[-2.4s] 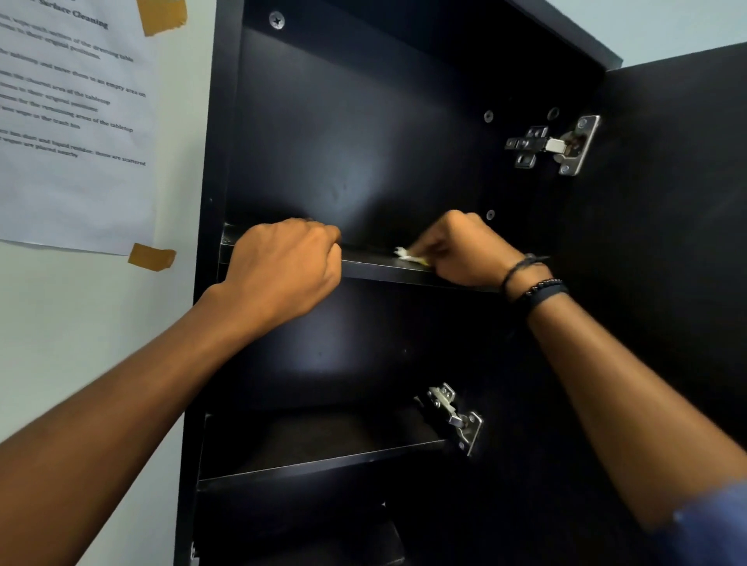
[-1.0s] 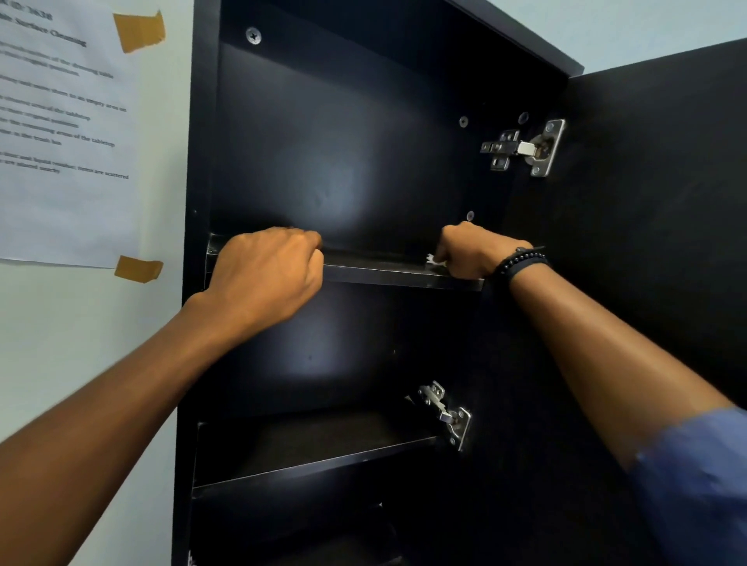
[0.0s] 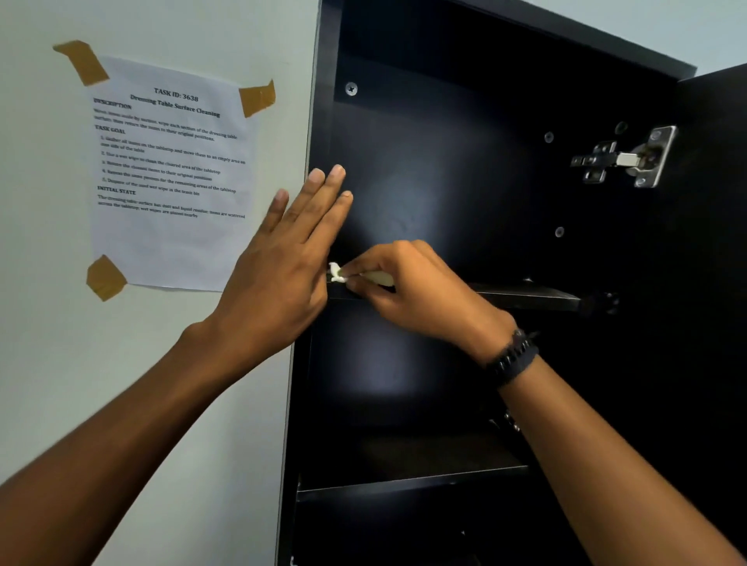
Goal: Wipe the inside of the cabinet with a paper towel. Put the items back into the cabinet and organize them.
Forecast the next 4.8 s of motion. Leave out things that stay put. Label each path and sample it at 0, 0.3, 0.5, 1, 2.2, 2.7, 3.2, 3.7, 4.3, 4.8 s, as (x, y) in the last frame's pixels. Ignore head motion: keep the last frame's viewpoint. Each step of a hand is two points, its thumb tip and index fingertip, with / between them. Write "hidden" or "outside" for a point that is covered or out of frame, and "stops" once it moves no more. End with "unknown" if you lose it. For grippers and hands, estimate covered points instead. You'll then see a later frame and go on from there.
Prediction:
crumpled stained paper towel: (338, 273) (518, 283) (544, 286) (471, 274) outside outside outside stops
left hand: (319, 254)/(349, 192) (380, 296)/(386, 277) (386, 295)/(386, 285) (388, 297)/(385, 282) outside outside outside outside outside outside
right hand: (369, 278)/(349, 274) (539, 311)/(525, 285) (560, 323)/(547, 289) (513, 282)/(503, 281) outside outside outside outside outside outside

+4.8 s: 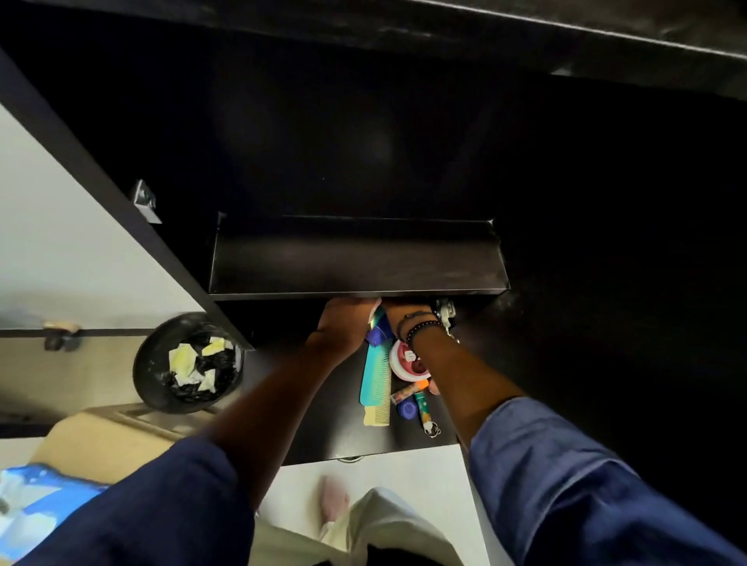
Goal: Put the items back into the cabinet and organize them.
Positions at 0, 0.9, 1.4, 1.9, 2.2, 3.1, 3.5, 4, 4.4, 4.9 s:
pink lotion bottle: hidden (353, 328) (287, 365) hidden hidden hidden hidden hidden hidden hidden
blue lotion bottle: (379, 330) (384, 341) (373, 356) hidden hidden hidden hidden hidden hidden hidden
left hand: (375, 311)/(373, 301) (343, 334)/(353, 312) (299, 365)/(279, 311) unknown
right hand: (384, 308)/(387, 297) (411, 326)/(396, 317) (369, 377)/(381, 332) unknown

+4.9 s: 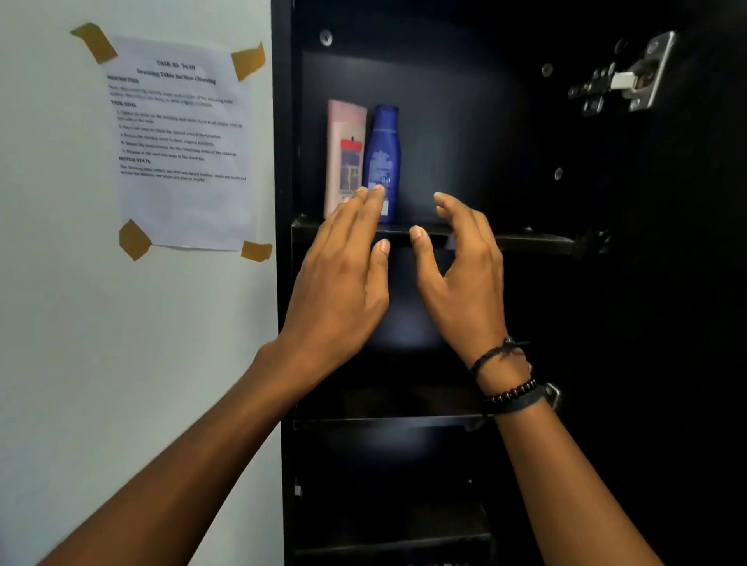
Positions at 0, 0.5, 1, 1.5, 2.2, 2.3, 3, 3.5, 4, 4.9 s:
teal comb: outside outside outside outside outside outside outside outside outside (396, 448)
cream comb: outside outside outside outside outside outside outside outside outside (396, 422)
left hand: (382, 239)/(375, 182) (378, 485)/(383, 436) outside outside outside outside outside outside outside/(372, 564) (391, 411)/(392, 414)
right hand: (420, 228)/(440, 196) (410, 481)/(433, 440) outside outside outside outside outside outside outside (471, 450)/(468, 433)

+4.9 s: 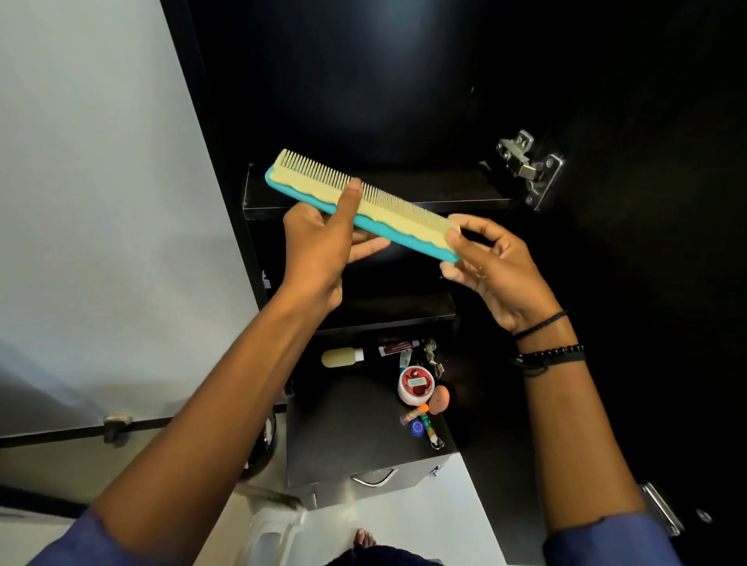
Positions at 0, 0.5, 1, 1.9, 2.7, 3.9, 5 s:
teal comb: (364, 222) (389, 177) (386, 179) (408, 179) stops
cream comb: (366, 203) (389, 162) (386, 168) (406, 170) stops
pink cream jar with red and white lid: (416, 385) (416, 385) (416, 385) (416, 385) (410, 381) (385, 229) outside
left hand: (359, 186)/(360, 191) (361, 158)/(318, 148) (375, 171)/(336, 164) (394, 277)/(404, 246) (376, 395)/(375, 362) (387, 272)/(359, 222) outside
right hand: (450, 229)/(449, 215) (465, 155)/(471, 154) (467, 159)/(474, 157) (426, 287)/(440, 259) (405, 400)/(411, 359) (375, 267)/(422, 194) outside

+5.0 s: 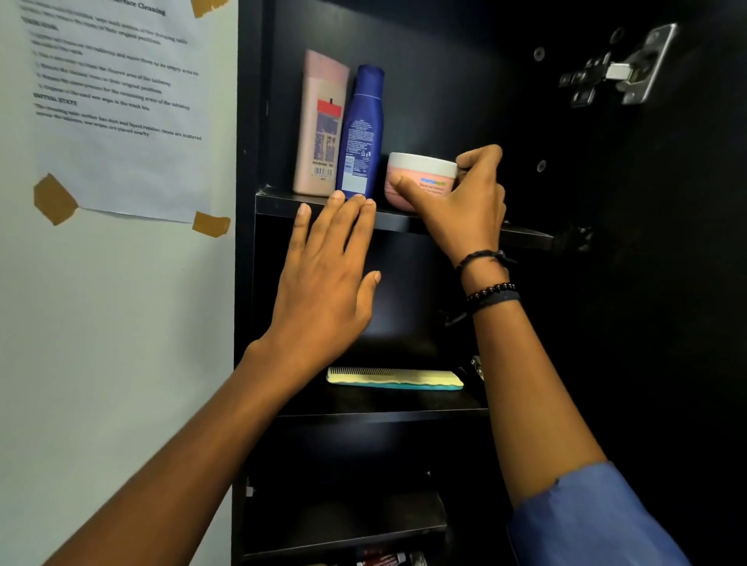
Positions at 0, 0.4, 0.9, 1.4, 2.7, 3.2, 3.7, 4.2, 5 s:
orange-capped tube: outside outside outside outside outside outside (317, 510) (291, 475) (286, 481)
green lip balm with keyring: outside outside outside hidden outside outside (358, 475) (308, 479) (308, 489)
left hand: (373, 269)/(367, 199) (379, 280)/(369, 202) (398, 452)/(397, 390) outside outside outside (323, 523)/(320, 500) (288, 490)/(287, 478) (292, 491)/(280, 479)
right hand: (392, 173)/(458, 162) (417, 208)/(462, 185) (423, 439)/(447, 408) outside outside outside (355, 501)/(362, 474) (322, 497)/(315, 479) (319, 506)/(321, 480)

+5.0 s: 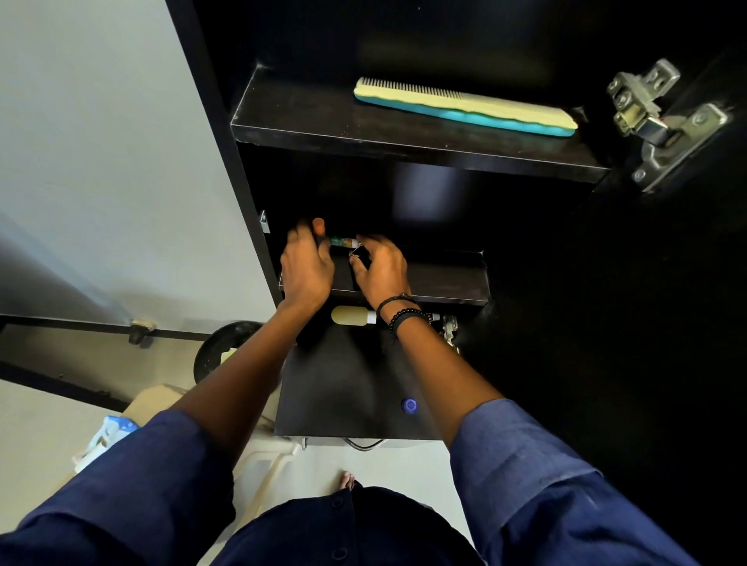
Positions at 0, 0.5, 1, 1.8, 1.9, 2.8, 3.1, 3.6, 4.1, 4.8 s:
small blue-lidded jar: (410, 405) (410, 405) (410, 405) (410, 401) (410, 401) (344, 268) stops
peach oval container: (448, 376) (448, 376) (448, 376) (446, 378) (449, 378) (399, 273) (392, 254) (386, 236) stops
left hand: (323, 239)/(312, 227) (333, 282)/(310, 248) (384, 395)/(385, 368) (411, 398)/(413, 389) (409, 398)/(408, 387) (349, 280)/(344, 254) (345, 275)/(344, 246) (344, 277)/(337, 246) (342, 296)/(339, 275) (356, 339)/(358, 308)
right hand: (354, 259)/(359, 237) (373, 284)/(378, 268) (426, 378)/(437, 378) (436, 360)/(429, 387) (440, 362)/(434, 388) (387, 268)/(402, 270) (380, 251)/(396, 255) (371, 239)/(388, 245) (383, 268)/(402, 268) (399, 358)/(421, 331)

